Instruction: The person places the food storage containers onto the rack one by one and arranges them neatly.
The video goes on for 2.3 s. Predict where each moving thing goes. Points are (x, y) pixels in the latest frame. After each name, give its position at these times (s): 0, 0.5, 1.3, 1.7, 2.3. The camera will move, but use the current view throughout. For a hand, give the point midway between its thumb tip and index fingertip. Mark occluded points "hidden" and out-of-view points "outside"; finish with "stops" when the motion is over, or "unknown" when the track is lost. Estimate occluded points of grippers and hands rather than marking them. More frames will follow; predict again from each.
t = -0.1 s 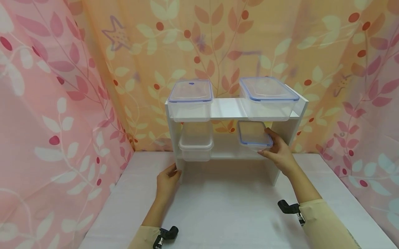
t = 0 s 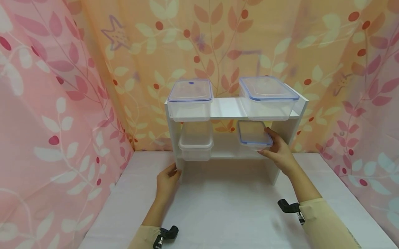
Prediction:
right hand: (263, 141) (262, 141) (263, 143) (266, 146) (272, 152)

